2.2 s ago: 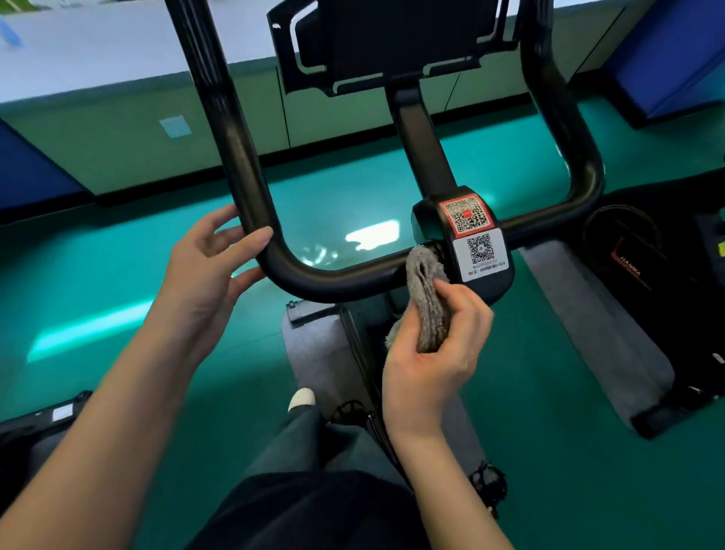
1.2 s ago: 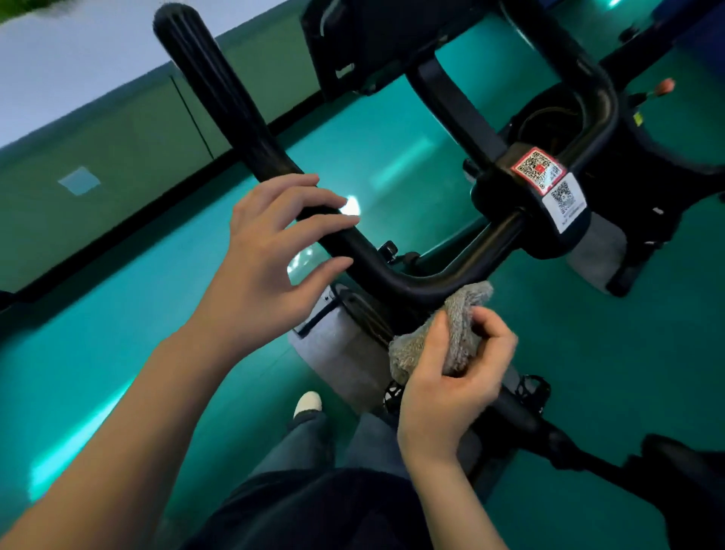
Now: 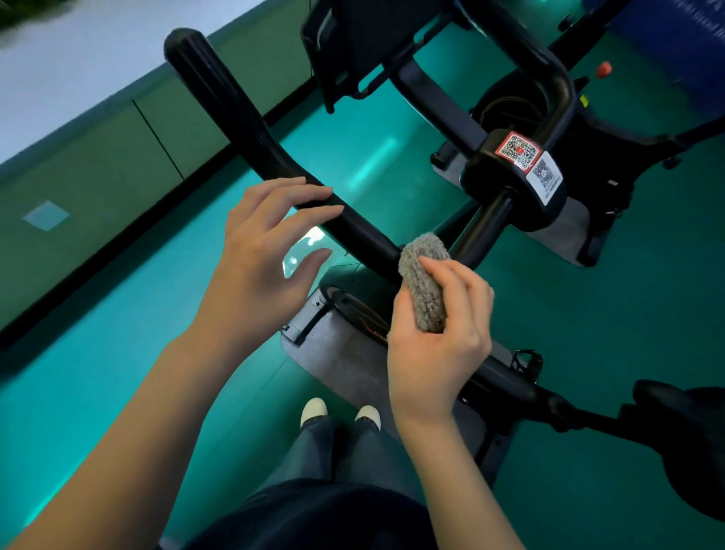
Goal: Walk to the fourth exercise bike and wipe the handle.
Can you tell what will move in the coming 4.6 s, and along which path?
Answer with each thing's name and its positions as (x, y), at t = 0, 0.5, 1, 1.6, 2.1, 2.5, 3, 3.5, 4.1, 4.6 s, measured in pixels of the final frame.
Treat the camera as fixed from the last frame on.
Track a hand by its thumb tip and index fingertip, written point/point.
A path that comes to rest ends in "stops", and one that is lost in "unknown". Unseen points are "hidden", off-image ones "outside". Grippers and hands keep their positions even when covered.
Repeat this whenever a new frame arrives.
gray cleaning cloth: (424, 281) (421, 264) (372, 200) (294, 232) (357, 270) (412, 233) (413, 218) (461, 216) (403, 247) (412, 307)
left hand: (326, 246)/(336, 207) (331, 242)/(335, 207) (376, 272)/(321, 245) (407, 268)/(379, 269) (409, 296)/(391, 296) (422, 279)/(395, 283) (424, 281)/(392, 279) (421, 281)/(391, 281) (409, 336)/(401, 325) (365, 452)/(357, 450)
right hand: (410, 286)/(425, 261) (413, 277)/(403, 247) (368, 218)/(343, 205) (299, 238)/(290, 256) (361, 261)/(350, 294) (405, 245)/(402, 248) (401, 231)/(401, 230) (458, 231)/(460, 240) (399, 257)/(378, 261) (404, 319)/(390, 326)

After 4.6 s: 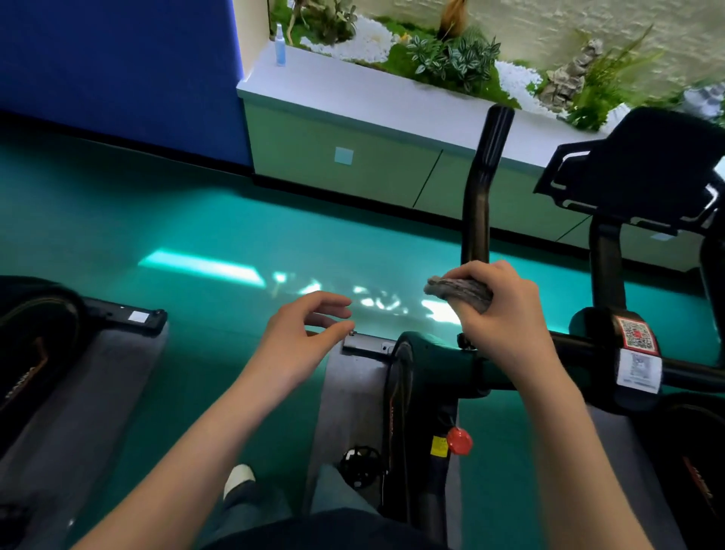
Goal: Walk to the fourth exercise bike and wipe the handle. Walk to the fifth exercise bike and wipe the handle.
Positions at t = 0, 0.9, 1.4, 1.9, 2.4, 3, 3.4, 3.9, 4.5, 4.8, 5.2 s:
gray cleaning cloth: (460, 291) (52, 310) (55, 227) outside outside outside outside outside outside outside outside
left hand: (350, 321)/(354, 305) outside outside outside outside outside outside outside outside outside outside
right hand: (448, 295)/(439, 283) (50, 311)/(9, 305) (41, 229)/(19, 221) outside outside outside outside outside outside outside outside

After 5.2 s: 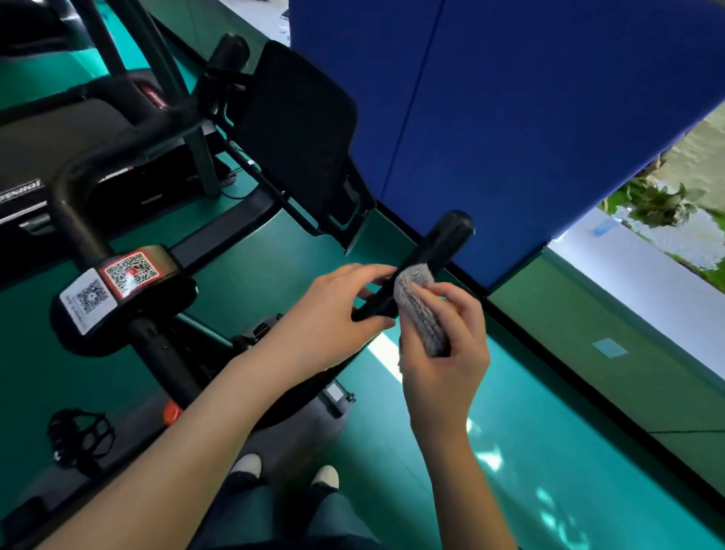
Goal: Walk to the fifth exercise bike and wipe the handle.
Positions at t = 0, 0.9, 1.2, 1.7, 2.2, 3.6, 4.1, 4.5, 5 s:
gray cleaning cloth: (419, 308) (430, 210) (394, 264) (375, 301) (470, 272) (378, 359) (373, 353) (388, 309) (362, 334)
left hand: (395, 318)/(402, 267) (368, 306)/(381, 273) (362, 310)/(374, 281) (352, 330)/(366, 300) (367, 332)/(383, 294) (343, 347)/(360, 310) (320, 377)/(339, 326) (317, 387)/(330, 338) (309, 391)/(312, 354)
right hand: (406, 312)/(416, 288) (415, 205)/(416, 187) (394, 266)/(389, 247) (369, 302)/(359, 273) (471, 252)/(475, 250) (373, 342)/(385, 331) (360, 346)/(377, 329) (373, 309)/(376, 280) (348, 335)/(341, 309)

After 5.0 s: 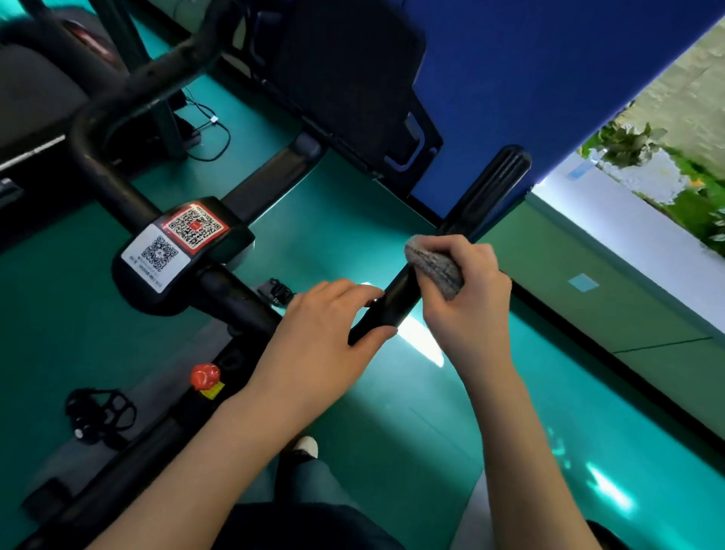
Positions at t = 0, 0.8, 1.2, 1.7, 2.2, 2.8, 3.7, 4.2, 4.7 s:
gray cleaning cloth: (435, 268) (403, 245) (398, 255) (405, 304) (395, 351) (398, 373) (359, 394) (366, 382) (362, 349)
left hand: (394, 323)/(385, 293) (362, 307)/(362, 282) (343, 316)/(350, 291) (343, 339)/(356, 307) (352, 348)/(363, 317) (352, 351)/(362, 317) (340, 355)/(351, 322) (321, 362)/(330, 327) (289, 369)/(299, 320)
right hand: (419, 271)/(413, 246) (404, 246)/(399, 254) (399, 264)/(380, 261) (396, 306)/(392, 272) (386, 339)/(401, 320) (399, 356)/(413, 346) (369, 370)/(372, 367) (365, 368)/(380, 357) (352, 349)/(359, 313)

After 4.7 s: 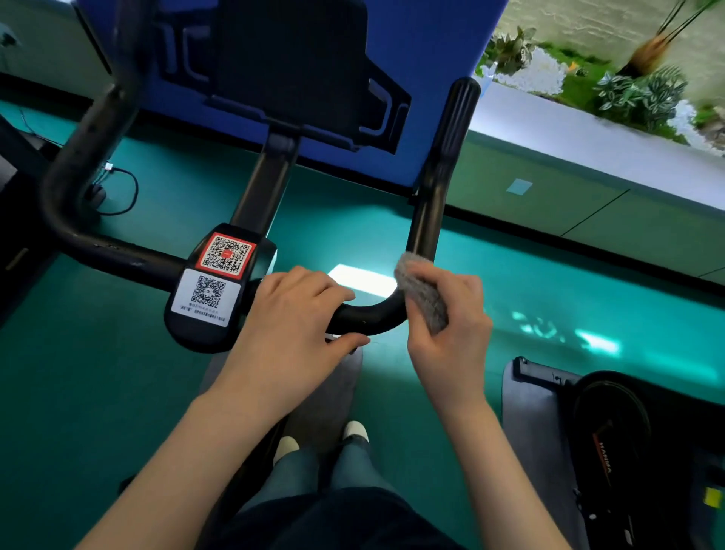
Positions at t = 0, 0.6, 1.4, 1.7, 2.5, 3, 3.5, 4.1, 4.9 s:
gray cleaning cloth: (420, 295) (414, 262) (378, 272) (351, 297) (301, 299) (377, 335) (303, 330) (288, 354) (415, 353)
left hand: (368, 339)/(352, 298) (341, 331)/(331, 291) (336, 331)/(327, 293) (303, 332)/(300, 289) (265, 326)/(272, 259) (280, 334)/(276, 268) (263, 339)/(257, 268) (246, 344)/(254, 272) (246, 348)/(254, 273)
right hand: (409, 300)/(406, 266) (401, 269)/(390, 250) (377, 278)/(365, 283) (348, 295)/(341, 284) (289, 298)/(279, 282) (367, 341)/(379, 313) (294, 334)/(301, 300) (299, 364)/(286, 334) (431, 344)/(444, 336)

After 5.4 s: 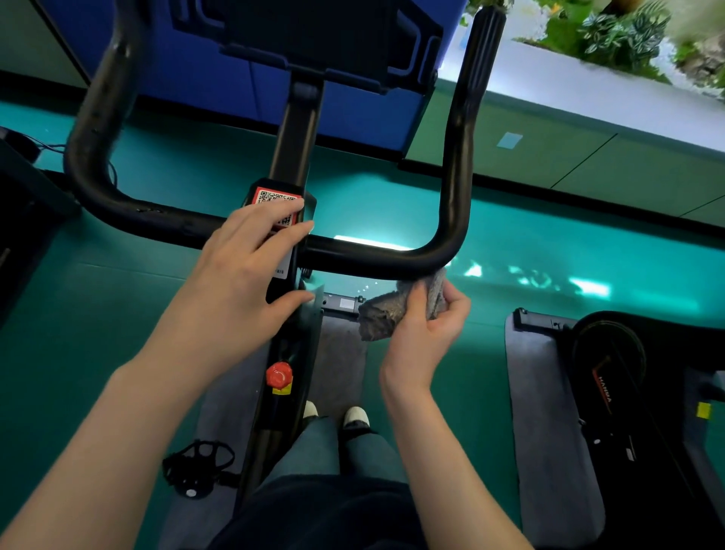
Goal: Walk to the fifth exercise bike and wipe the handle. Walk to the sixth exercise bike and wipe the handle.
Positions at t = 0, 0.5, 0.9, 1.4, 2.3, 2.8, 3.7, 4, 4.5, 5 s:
gray cleaning cloth: (406, 304) (335, 300) (383, 319) (322, 270) (699, 386) outside (647, 147) (637, 89) (566, 18) outside
left hand: (307, 301)/(306, 226) (305, 297)/(305, 225) (305, 295)/(304, 226) (277, 301)/(285, 218) (582, 343)/(572, 298) (566, 344)/(553, 311) (534, 159)/(513, 150) (528, 126)/(506, 119) (478, 82)/(453, 83) (407, 22)/(384, 26)
right hand: (422, 283)/(434, 282) (325, 285)/(338, 285) (381, 306)/(393, 294) (309, 275)/(311, 244) (670, 359)/(695, 357) outside (632, 144)/(638, 134) (622, 88)/(630, 77) (554, 17)/(560, 8) outside

